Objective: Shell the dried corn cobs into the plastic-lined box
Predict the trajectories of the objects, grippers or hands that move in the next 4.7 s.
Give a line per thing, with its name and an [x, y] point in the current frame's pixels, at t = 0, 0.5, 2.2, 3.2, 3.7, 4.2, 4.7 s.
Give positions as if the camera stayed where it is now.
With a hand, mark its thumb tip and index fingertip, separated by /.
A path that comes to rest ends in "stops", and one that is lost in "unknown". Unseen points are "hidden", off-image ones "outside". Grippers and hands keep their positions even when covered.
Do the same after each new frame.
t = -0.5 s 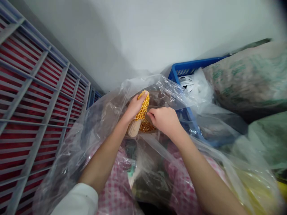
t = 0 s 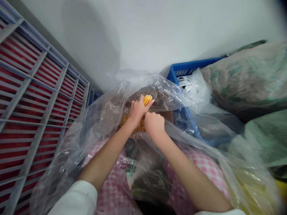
partly shelled yellow corn cob: [140, 109] [143, 114] [136, 109] [141, 115] [136, 114] [133, 114] [136, 114]
green-handled screwdriver: hidden hidden [160, 101] [146, 106] [135, 109] [132, 106] [150, 106]
left hand: [153, 102]/[145, 101] [156, 109]/[148, 106] [136, 86]/[139, 92] [143, 90]/[142, 95] [136, 87]/[136, 93] [135, 87]/[134, 93] [138, 86]/[138, 92]

